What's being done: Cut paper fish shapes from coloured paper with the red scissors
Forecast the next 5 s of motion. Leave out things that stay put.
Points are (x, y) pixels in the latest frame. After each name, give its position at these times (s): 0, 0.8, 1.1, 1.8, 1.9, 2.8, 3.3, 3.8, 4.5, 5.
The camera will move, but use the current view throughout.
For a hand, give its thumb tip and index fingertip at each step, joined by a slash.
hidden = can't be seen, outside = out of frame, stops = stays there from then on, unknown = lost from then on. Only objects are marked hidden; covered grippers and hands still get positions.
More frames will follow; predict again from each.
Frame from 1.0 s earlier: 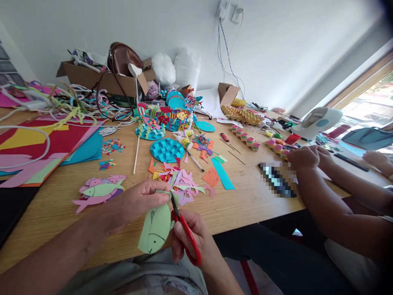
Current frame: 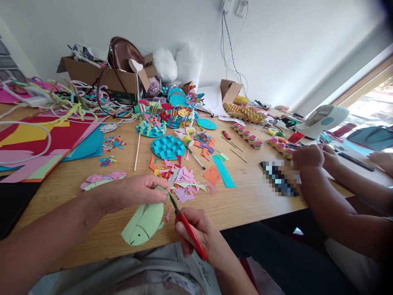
red-handled scissors: (186, 225) (192, 209) (193, 208) (194, 209) (194, 209) (201, 200) (187, 205) (187, 207) (189, 210) (188, 212)
light green paper with fish drawing: (145, 221) (151, 203) (153, 201) (155, 203) (155, 202) (172, 168) (156, 166) (157, 167) stops
left hand: (166, 200)/(164, 207) (176, 190)/(166, 191) (177, 189)/(173, 193) (178, 190)/(176, 196) (178, 190)/(174, 197) (171, 158)/(180, 167) (173, 169)/(168, 185) (173, 176)/(167, 188) (176, 176)/(168, 191) (174, 178)/(165, 191)
right hand: (174, 220)/(179, 235) (181, 203)/(185, 222) (181, 201)/(183, 220) (183, 204)/(190, 221) (183, 204)/(190, 222) (193, 189)/(188, 207) (177, 192)/(172, 212) (178, 194)/(169, 210) (181, 198)/(173, 215) (178, 202)/(174, 219)

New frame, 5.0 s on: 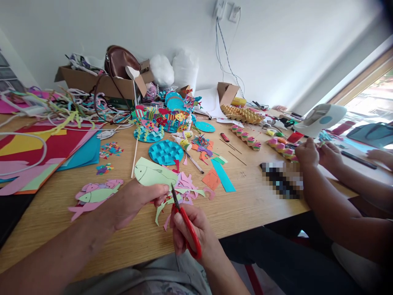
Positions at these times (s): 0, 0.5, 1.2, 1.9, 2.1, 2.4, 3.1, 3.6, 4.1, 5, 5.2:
red-handled scissors: (184, 221) (183, 223) (186, 220) (192, 160) (195, 155) (193, 153) (200, 156) (195, 165) (195, 162) (195, 164) (196, 167)
light green paper with fish drawing: (155, 174) (153, 174) (148, 168) (157, 157) (162, 156) (170, 153) (170, 144) (169, 147) (169, 147) (173, 152) (174, 154)
left hand: (170, 186)/(160, 200) (167, 189)/(157, 201) (160, 177)/(151, 192) (172, 162)/(163, 171) (174, 162)/(171, 169) (167, 141)/(170, 148) (184, 130)/(176, 138) (182, 133)/(174, 141) (182, 133)/(175, 142) (187, 138)/(178, 148) (188, 139)/(180, 148)
right hand: (173, 212)/(170, 228) (171, 212)/(170, 229) (175, 210)/(178, 229) (173, 160)/(179, 162) (178, 156)/(185, 158) (184, 154)/(188, 154) (190, 146)/(188, 166) (184, 154)/(182, 172) (183, 149)/(181, 170) (184, 150)/(180, 170) (187, 151)/(180, 173)

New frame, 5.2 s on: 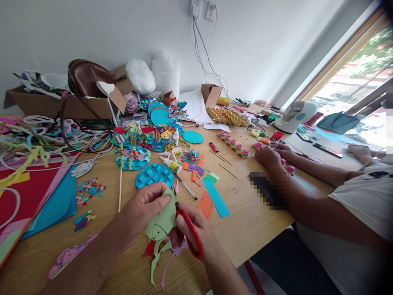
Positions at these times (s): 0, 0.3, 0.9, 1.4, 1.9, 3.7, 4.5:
red-handled scissors: (188, 227) (189, 227) (187, 226) (186, 227) (187, 230) (184, 239) (176, 202)
light green paper with fish drawing: (162, 219) (160, 220) (166, 222) (165, 223) (162, 226) (141, 232) (140, 221)
left hand: (176, 196)/(168, 203) (178, 198)/(169, 202) (178, 197)/(171, 205) (177, 196)/(169, 207) (176, 200)/(168, 208) (162, 219)/(160, 219) (158, 216)/(152, 215)
right hand: (176, 214)/(172, 231) (179, 215)/(169, 232) (174, 212)/(169, 229) (172, 211)/(168, 229) (174, 214)/(172, 233) (169, 238)/(185, 251) (156, 211)/(169, 203)

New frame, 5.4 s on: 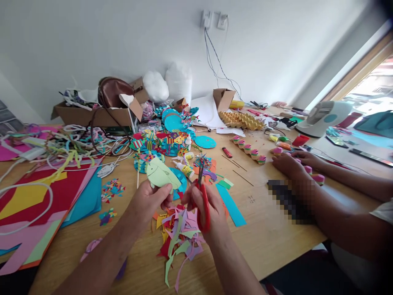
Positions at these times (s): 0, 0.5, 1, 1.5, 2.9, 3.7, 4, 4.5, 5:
red-handled scissors: (202, 197) (186, 224) (188, 217) (191, 218) (195, 218) (196, 221) stops
light green paper with fish drawing: (162, 175) (158, 172) (164, 178) (167, 180) (170, 180) stops
left hand: (173, 186)/(170, 196) (170, 180)/(171, 183) (178, 184)/(180, 192) (182, 186)/(181, 195) (185, 187)/(187, 190) (182, 187)/(186, 184) (183, 187)/(188, 186) (184, 190)/(187, 191) (183, 188)/(187, 187)
right hand: (188, 188)/(187, 202) (173, 208)/(174, 231) (177, 199)/(172, 217) (180, 200)/(174, 216) (185, 203)/(182, 221) (185, 206)/(189, 227) (181, 209)/(190, 227) (181, 212)/(188, 231) (184, 209)/(186, 227)

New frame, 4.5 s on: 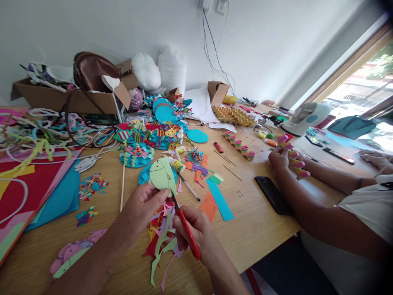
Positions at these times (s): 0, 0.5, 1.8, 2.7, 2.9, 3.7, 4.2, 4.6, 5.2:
red-handled scissors: (185, 225) (184, 223) (186, 223) (187, 224) (188, 225) (189, 226) (190, 226) stops
light green paper with fish drawing: (163, 175) (162, 176) (162, 176) (164, 178) (164, 178) (165, 180) (166, 180) (168, 180) (171, 182)
left hand: (175, 188)/(177, 190) (174, 186)/(178, 185) (175, 187)/(176, 187) (176, 191)/(178, 191) (176, 191)/(178, 192) (178, 193)/(181, 194) (178, 194)/(181, 194) (180, 194)/(183, 192) (184, 196)/(185, 198)
right hand: (170, 212)/(177, 231) (173, 209)/(175, 227) (175, 209)/(175, 227) (176, 212)/(177, 230) (176, 213)/(177, 231) (179, 214)/(179, 232) (180, 215)/(181, 233) (181, 217)/(182, 234) (179, 218)/(184, 239)

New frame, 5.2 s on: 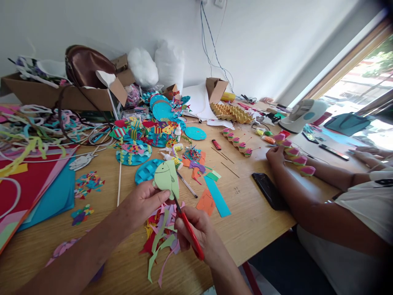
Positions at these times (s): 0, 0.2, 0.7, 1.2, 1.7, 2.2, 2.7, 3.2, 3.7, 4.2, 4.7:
left hand: (179, 193)/(181, 195) (179, 193)/(180, 193) (177, 193)/(178, 195) (176, 196)/(174, 201) (178, 194)/(178, 195) (180, 196)/(177, 197) (177, 187)/(174, 190) (179, 188)/(174, 191) stops
right hand: (175, 215)/(181, 235) (176, 215)/(180, 234) (170, 215)/(181, 234) (172, 218)/(182, 232) (171, 214)/(180, 230) (172, 214)/(182, 230) (172, 210)/(180, 228) stops

